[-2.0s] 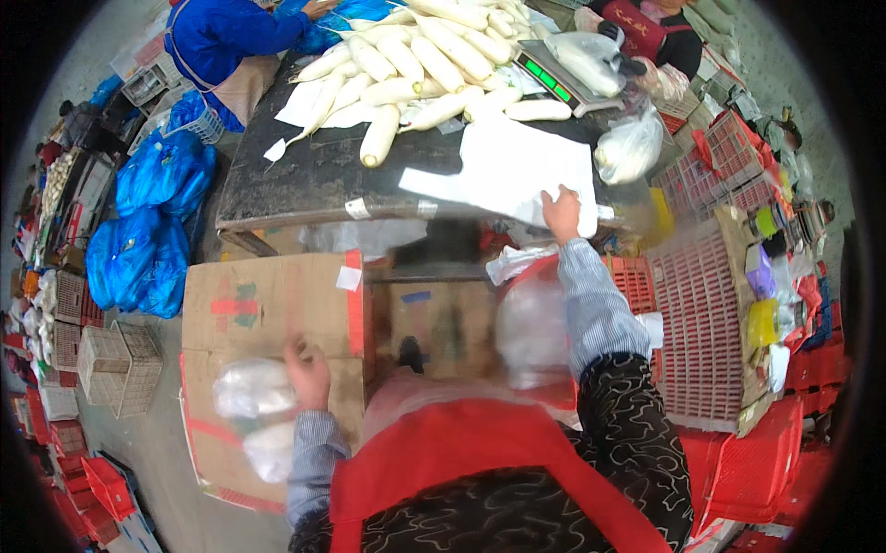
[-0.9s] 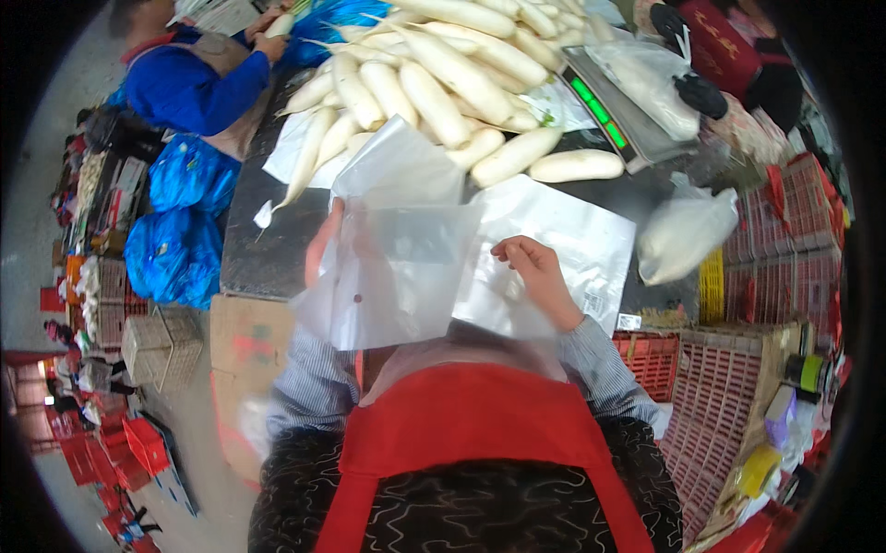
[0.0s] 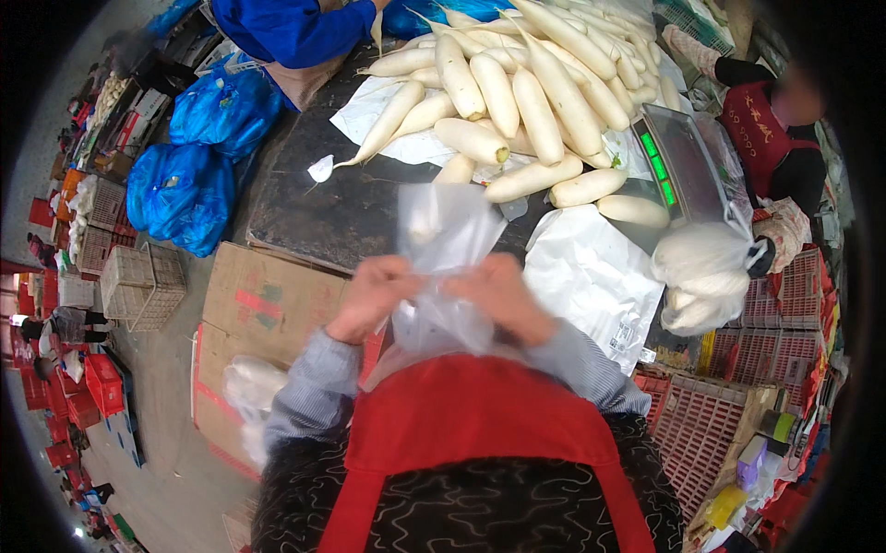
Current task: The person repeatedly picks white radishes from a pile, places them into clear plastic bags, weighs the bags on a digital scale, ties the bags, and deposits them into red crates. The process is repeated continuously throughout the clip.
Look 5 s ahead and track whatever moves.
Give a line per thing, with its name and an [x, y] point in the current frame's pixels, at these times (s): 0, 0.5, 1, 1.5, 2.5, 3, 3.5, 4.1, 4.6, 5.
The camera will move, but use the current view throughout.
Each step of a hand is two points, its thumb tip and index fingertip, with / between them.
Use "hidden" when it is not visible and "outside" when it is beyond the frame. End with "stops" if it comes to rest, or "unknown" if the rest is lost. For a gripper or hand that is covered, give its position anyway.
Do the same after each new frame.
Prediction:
clear plastic bag: [443, 270] [377, 302] [338, 304] [329, 292] [528, 253] [537, 246] [511, 241] [523, 251] [577, 255] [559, 242]
short white radish: [460, 76] [460, 76] [455, 59] [409, 29] [526, 239] [530, 222] [546, 236] [568, 256] [594, 246] [564, 243]
long white radish: [570, 37] [570, 37] [570, 37] [570, 37] [570, 37] [575, 64] [493, 264] [512, 252] [555, 249] [530, 218]
left hand: [412, 280]/[409, 289] [335, 286]/[331, 268] [281, 320]/[280, 312] [272, 300]/[276, 280] [441, 185]/[436, 181] [465, 172]/[480, 189] [442, 140]/[464, 144] [407, 127]/[418, 143] [485, 169]/[495, 185] [520, 184]/[533, 173]
right hand: [458, 283]/[469, 278] [387, 307]/[413, 300] [445, 88]/[461, 53] [411, 69]/[432, 22] [563, 187]/[560, 167] [587, 107]/[589, 92] [523, 318]/[535, 270] [640, 314]/[652, 285] [670, 303]/[674, 276] [536, 252]/[531, 240]

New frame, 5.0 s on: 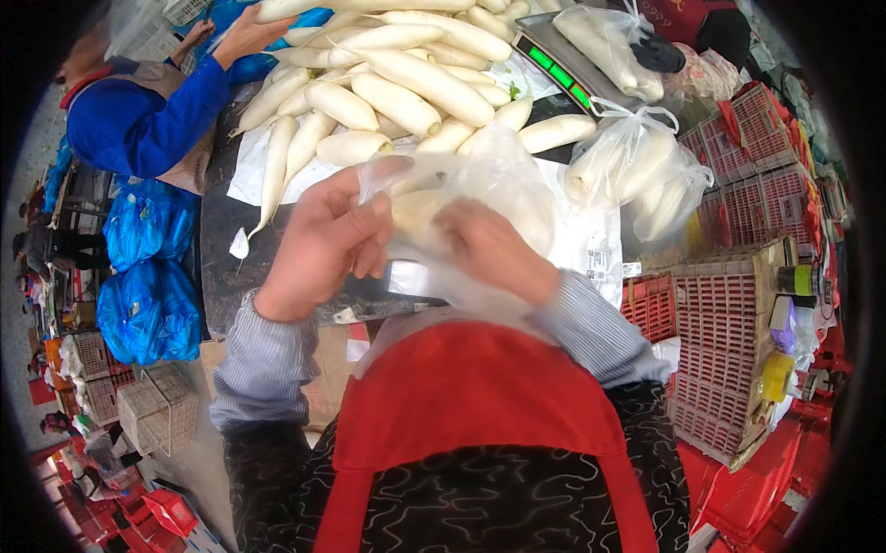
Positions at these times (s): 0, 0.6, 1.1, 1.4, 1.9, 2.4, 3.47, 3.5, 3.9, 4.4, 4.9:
clear plastic bag: [468, 221] [465, 206] [449, 216] [469, 206] [552, 114] [622, 23] [620, 35] [620, 36] [610, 42] [496, 97] [467, 260]
short white radish: [473, 220] [446, 226] [511, 216] [462, 190] hidden hidden [611, 28] [611, 28] [609, 32] hidden hidden
long white radish: [422, 216] [459, 170] [438, 242] [464, 229] [559, 182] [632, 59] [613, 53] [613, 53] [610, 58] [512, 188] [469, 286]
left hand: [380, 199]/[400, 170] [358, 224]/[378, 183] [362, 208]/[342, 150] [402, 228]/[394, 140] outside outside outside outside outside unknown
right hand: [454, 238]/[443, 228] [493, 191]/[489, 173] [468, 269]/[461, 216] [497, 253]/[494, 192] [690, 154]/[674, 155] [715, 55]/[705, 51] [651, 36]/[701, 34] [649, 33]/[700, 31] [673, 64]/[688, 64] [695, 56]/[689, 69] [534, 184]/[532, 136]

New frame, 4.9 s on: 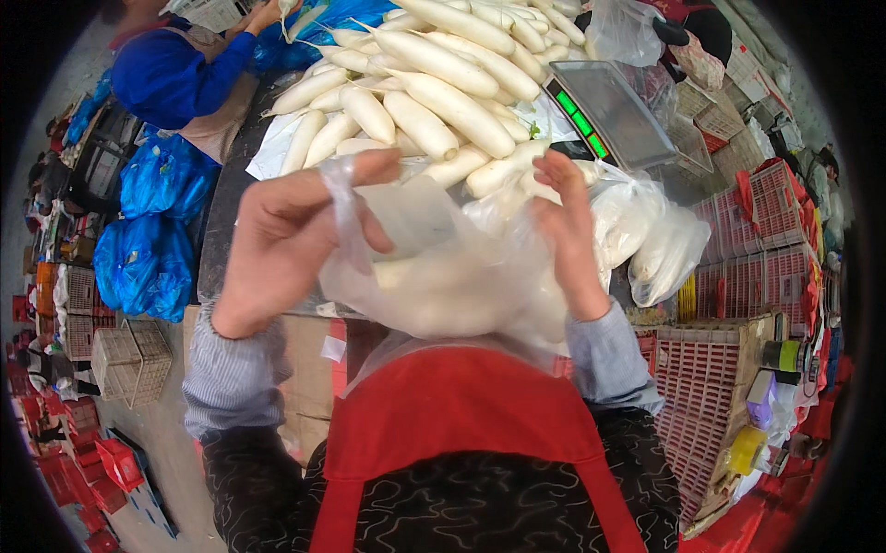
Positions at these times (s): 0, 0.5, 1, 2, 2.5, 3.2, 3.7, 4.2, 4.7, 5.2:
clear plastic bag: [443, 270] [433, 269] [427, 255] [414, 269] [407, 273] [464, 297] [441, 291] [429, 281] [454, 370] [298, 376]
long white radish: [443, 297] [425, 301] [385, 296] [401, 294] [396, 299] [458, 328] hidden hidden hidden hidden
small bag of white radishes: [667, 254] [667, 254] [667, 254] [667, 254] [667, 254] [667, 254] [667, 254] [654, 263] [658, 289] [421, 417]
tied bag of white radishes: [623, 217] [623, 217] [623, 217] [623, 217] [623, 217] [623, 217] [623, 217] [603, 226] [645, 219] [376, 284]
bag of long white radishes: [519, 221] [519, 221] [519, 221] [519, 221] [519, 221] [517, 239] [537, 260] [536, 264] [464, 277] [253, 410]
left hand: [355, 201]/[380, 158] [379, 217]/[405, 179] [310, 186]/[323, 157] [356, 207]/[371, 195] [365, 226]/[356, 200] [459, 271]/[462, 262] [502, 308]/[499, 293] [500, 313]/[490, 297] [438, 343]/[426, 333] [259, 386]/[260, 384]
right hand: [525, 215]/[532, 170] [462, 251]/[463, 188] [611, 228]/[600, 238] [491, 325]/[477, 308] [484, 312]/[486, 282] [558, 242]/[550, 228] [673, 223]/[708, 207] [619, 207]/[630, 199] [717, 213]/[714, 212] [605, 160]/[573, 114]

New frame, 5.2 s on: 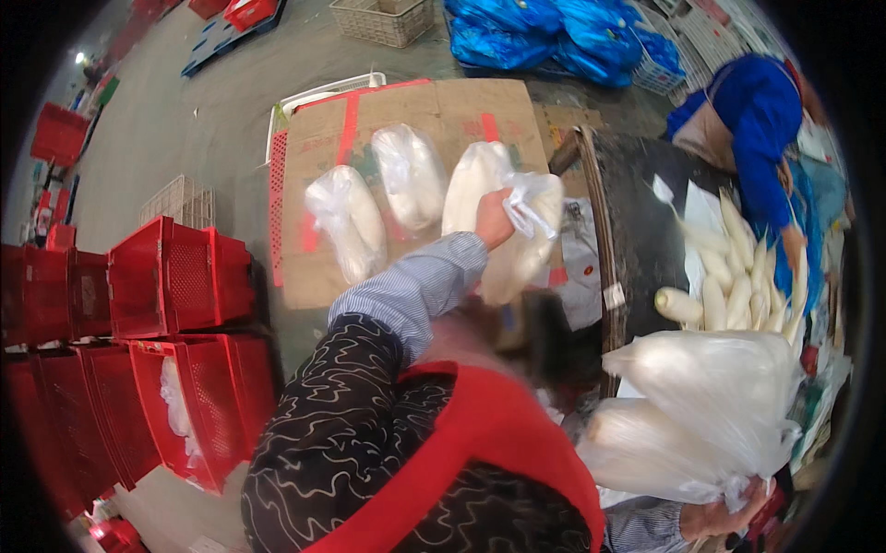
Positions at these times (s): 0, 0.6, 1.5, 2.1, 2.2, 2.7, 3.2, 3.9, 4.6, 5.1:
clear plastic bag: [523, 246] [491, 208] [527, 189] [467, 201] [423, 224] [150, 417] [139, 449] [173, 441] [179, 436] [193, 436]
small bag of white radishes: [651, 449] [591, 202] [587, 212] [607, 193] [589, 177] [225, 327] [137, 379] [138, 394] [154, 381] [162, 378]
tied bag of white radishes: [706, 387] [555, 187] [578, 195] [573, 137] [538, 111] [180, 321] [121, 407] [138, 418] [171, 404] [177, 402]
bag of long white radishes: [473, 191] [436, 196] [466, 197] [377, 191] [336, 223] [148, 442] [151, 478] [176, 456] stops
tied bag of white radishes: [408, 176] [408, 176] [419, 184] [453, 163] [409, 182] [143, 382] hidden hidden [159, 422] [166, 419]
left hand: [519, 206]/[519, 206] [427, 184]/[391, 159] [516, 211]/[509, 197] [421, 169]/[422, 176] [379, 196]/[379, 202] [144, 407]/[145, 405] [132, 464]/[133, 465] [157, 418]/[153, 422] [168, 424]/[164, 425] [181, 416]/[170, 414]
right hand: [763, 490]/[769, 473] [649, 224]/[654, 231] [647, 224]/[655, 236] [657, 112]/[667, 112] [632, 69]/[643, 57] [150, 245]/[147, 221] [107, 382]/[108, 379] [123, 395]/[121, 390] [176, 413]/[156, 397] [193, 399]/[188, 392]

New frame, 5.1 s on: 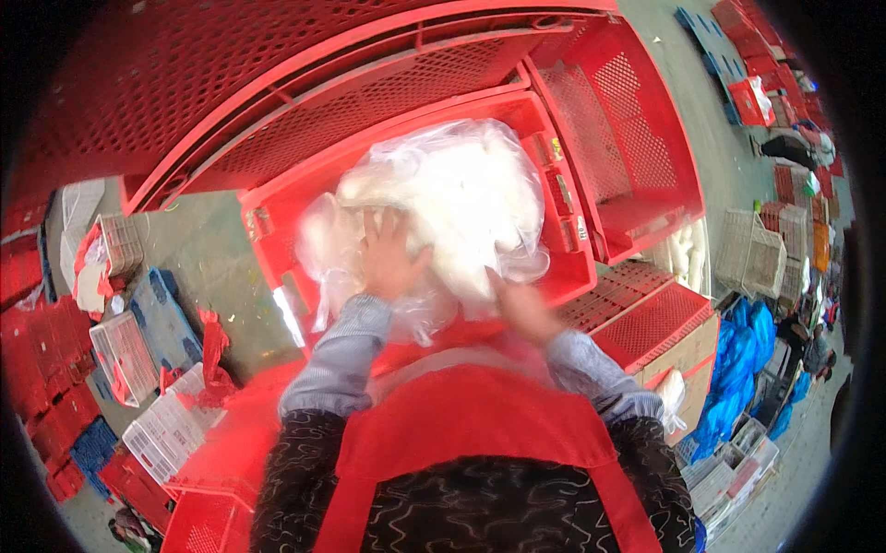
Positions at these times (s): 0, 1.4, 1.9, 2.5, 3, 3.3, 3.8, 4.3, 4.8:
clear plastic bag: hidden [551, 552] [551, 552] [539, 546] outside outside outside outside [625, 515]
left hand: [425, 243]/[404, 203] [621, 411]/[626, 411] [607, 494]/[608, 493] [559, 535]/[563, 534] outside outside [605, 552]/[610, 546] [616, 537]/[618, 534] [647, 504]/[652, 503]
right hand: [493, 290]/[487, 263] [599, 500]/[600, 491] outside [519, 552]/outside outside outside outside outside [608, 550]/[610, 551]

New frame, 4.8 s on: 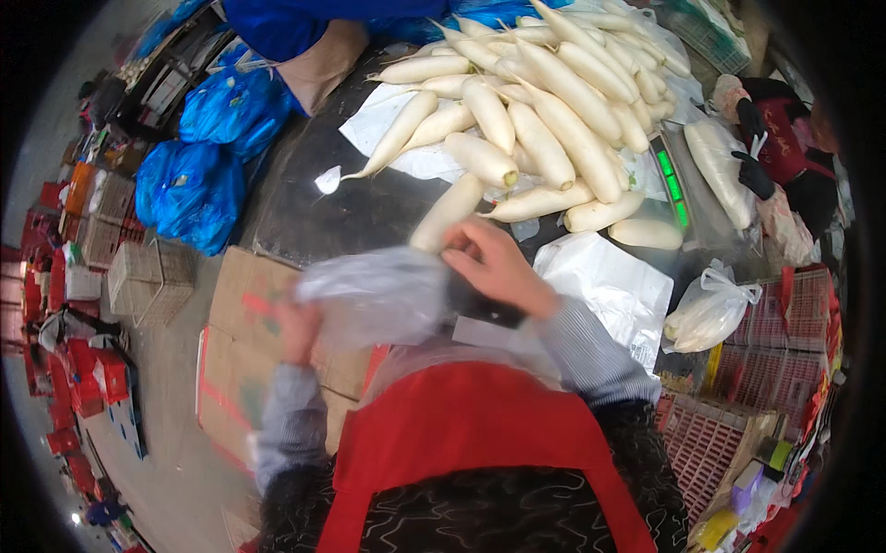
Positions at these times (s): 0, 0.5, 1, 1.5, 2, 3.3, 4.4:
clear plastic bag: [374, 294] [355, 290] [416, 269] [404, 240] [486, 255] [522, 260] [494, 232]
stubby white radish: [447, 212] [435, 172] [670, 174] [629, 180] [642, 179] stops
tapered white radish: [570, 91] [570, 91] [570, 91] [570, 91] [570, 91] [526, 250] [525, 232]
long white radish: [579, 145] [579, 145] [579, 145] [579, 145] [579, 145] [579, 145] [493, 227]
left hand: [315, 295]/[304, 272] [307, 299]/[310, 288] [384, 254]/[386, 251] [342, 240]/[352, 229] [389, 221]/[387, 204] [423, 210]/[431, 214] [372, 122]/[401, 126]
right hand: [453, 261]/[450, 247] [427, 194]/[437, 153] [670, 172]/[679, 157] [618, 191]/[639, 160] [596, 183]/[591, 174] [569, 231]/[566, 198] [559, 282]/[562, 230]

